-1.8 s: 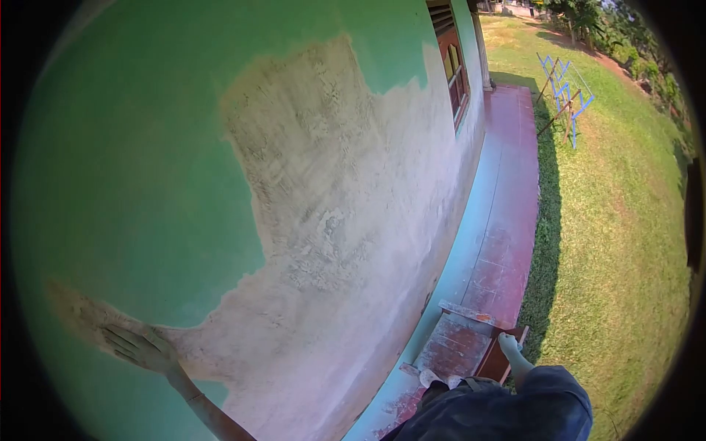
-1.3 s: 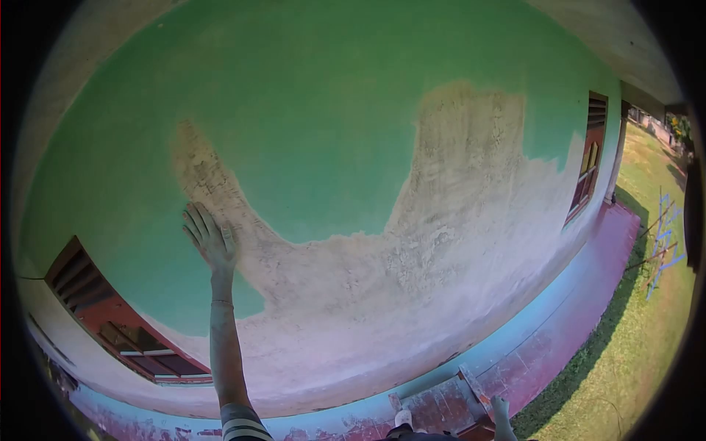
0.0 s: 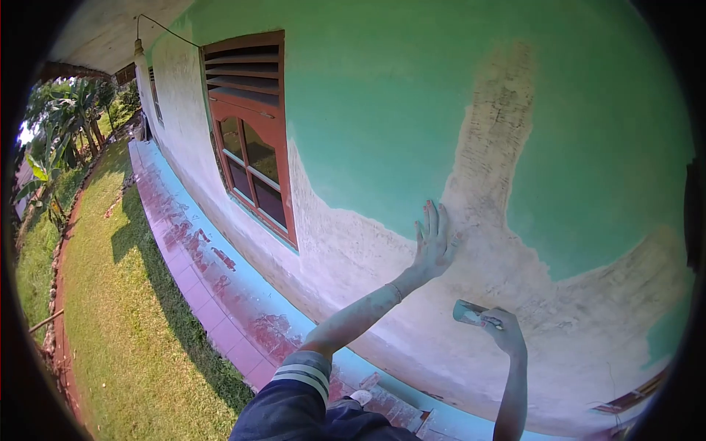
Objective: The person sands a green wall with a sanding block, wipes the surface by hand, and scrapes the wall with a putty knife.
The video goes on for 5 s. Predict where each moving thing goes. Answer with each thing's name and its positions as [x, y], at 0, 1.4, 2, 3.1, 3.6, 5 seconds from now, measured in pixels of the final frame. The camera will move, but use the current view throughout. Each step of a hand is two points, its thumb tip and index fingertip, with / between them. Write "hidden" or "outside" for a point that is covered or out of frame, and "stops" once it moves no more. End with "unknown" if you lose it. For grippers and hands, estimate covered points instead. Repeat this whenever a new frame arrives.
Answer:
sandpaper sanding block: [472, 314] [439, 297] [433, 313] [453, 251] [381, 286] [422, 348]
left hand: [460, 235]/[446, 208] [434, 287]/[432, 280] [434, 301]/[433, 294] [439, 257]/[428, 255] [366, 290]/[352, 287] [410, 365]/[411, 351]
right hand: [482, 325]/[482, 319] [451, 289]/[452, 285] [462, 294]/[463, 266] [596, 185]/[603, 162] [605, 195]/[622, 176] [441, 358]/[434, 353]

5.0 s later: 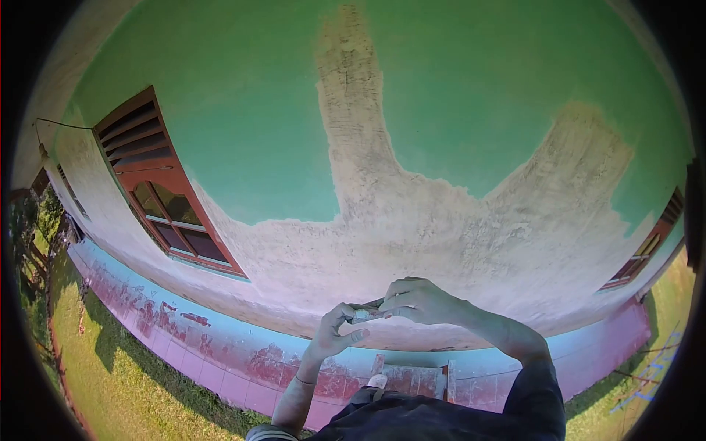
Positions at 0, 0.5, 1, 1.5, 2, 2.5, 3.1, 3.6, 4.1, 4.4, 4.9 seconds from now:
sandpaper sanding block: [370, 311] [371, 316] [356, 286] [285, 171] outside [318, 16] outside [323, 25] [333, 58] outside outside
left hand: [368, 330]/[363, 318] [374, 333]/[381, 313] [353, 291]/[361, 273] [310, 170]/[306, 141] outside [359, 1]/outside outside [361, 16]/outside [367, 44]/[357, 19] outside outside
right hand: [391, 313]/[382, 311] [385, 313]/[369, 320] [366, 286]/[347, 271] [418, 35]/[421, 7] [420, 42]/[424, 15] [423, 42]/[426, 17] [432, 37]/[434, 16] stops

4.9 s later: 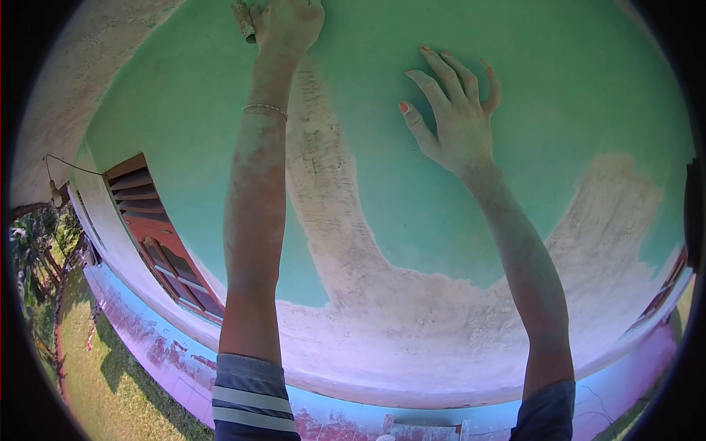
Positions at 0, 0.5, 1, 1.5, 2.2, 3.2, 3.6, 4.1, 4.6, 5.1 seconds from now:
sandpaper sanding block: [252, 21] [259, 40] [290, 112] [304, 177] [293, 134] [265, 28] [287, 118] [362, 370] [395, 334] [450, 264]
left hand: outside [316, 13]/outside [340, 85]/[325, 52] [351, 158]/[334, 124] [342, 120]/[329, 83] outside [336, 91]/[320, 56] [371, 364]/[363, 358] [394, 328]/[397, 320] [457, 260]/[451, 248]

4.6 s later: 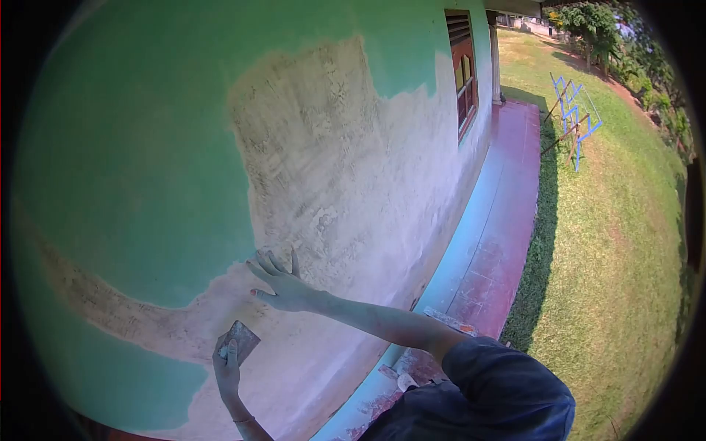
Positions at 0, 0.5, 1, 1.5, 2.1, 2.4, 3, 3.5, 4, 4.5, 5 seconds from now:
sandpaper sanding block: [240, 343] [196, 274] [198, 274] [200, 291] [195, 302] [211, 313] [297, 198] [292, 226] [278, 246] [268, 273] [280, 229]
left hand: [232, 341]/[232, 333] [193, 268]/[189, 262] [191, 265]/[191, 263] [195, 281]/[197, 277] [188, 293]/[191, 289] [201, 308]/[195, 296] [61, 249]/[38, 237] unknown
right hand: [255, 293]/[251, 260] [277, 251]/[290, 221] [281, 232]/[308, 205] [252, 265]/[245, 237] [199, 295]/[197, 293] [209, 309]/[206, 304] [288, 210]/[288, 192] [270, 232]/[277, 209] [248, 259]/[258, 234] [243, 280]/[250, 254] [254, 250]/[264, 224]

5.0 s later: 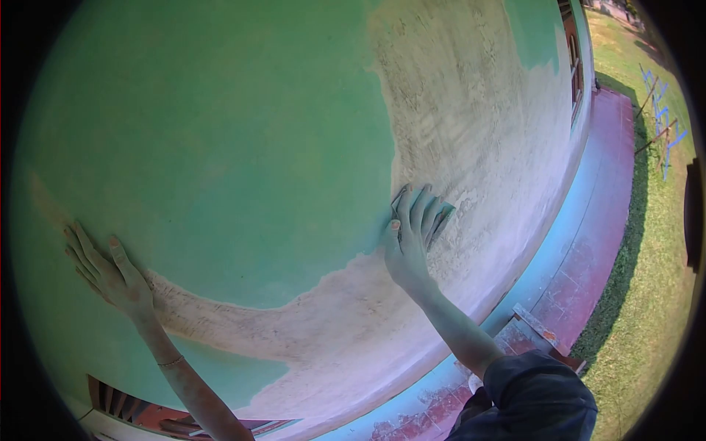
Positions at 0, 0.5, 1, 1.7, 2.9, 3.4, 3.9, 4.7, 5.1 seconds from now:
sandpaper sanding block: [426, 215] [410, 244] [403, 260] [403, 262] [424, 185] [584, 362] [584, 372] [547, 342] [527, 262]
right hand: [387, 240]/[403, 206] [376, 253]/[392, 220] [375, 264]/[389, 231] [369, 266]/[391, 235] [386, 214]/[401, 177] [568, 354]/[578, 348] [585, 362]/[585, 363] [542, 337]/[538, 338] [522, 262]/[516, 251]

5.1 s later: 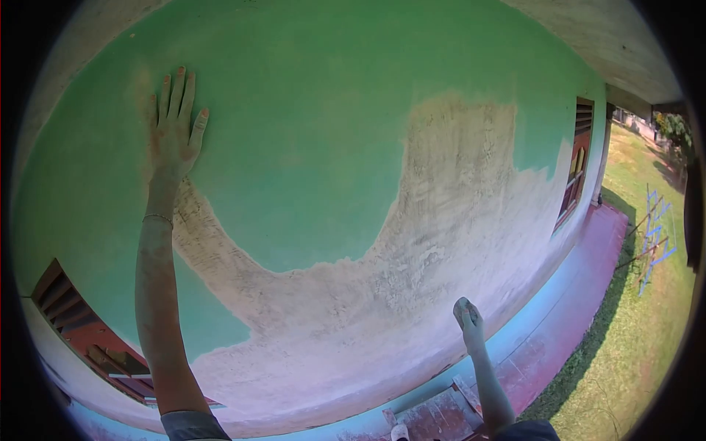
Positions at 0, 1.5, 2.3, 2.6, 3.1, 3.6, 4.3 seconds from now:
sandpaper sanding block: [470, 312] [426, 161] [421, 183] [419, 113] [413, 109] [414, 104] [414, 175]
left hand: [205, 108]/[193, 72] [201, 113]/[188, 78] [203, 113]/[190, 78] [198, 114]/[189, 79] [191, 117]/[187, 82] [191, 124]/[183, 91] [196, 132]/[184, 98]
right hand: [465, 310]/[463, 302] [396, 166]/[404, 138] [395, 182]/[403, 153] [389, 121]/[395, 93] [383, 121]/[392, 93] [384, 113]/[394, 86] [386, 176]/[399, 150]

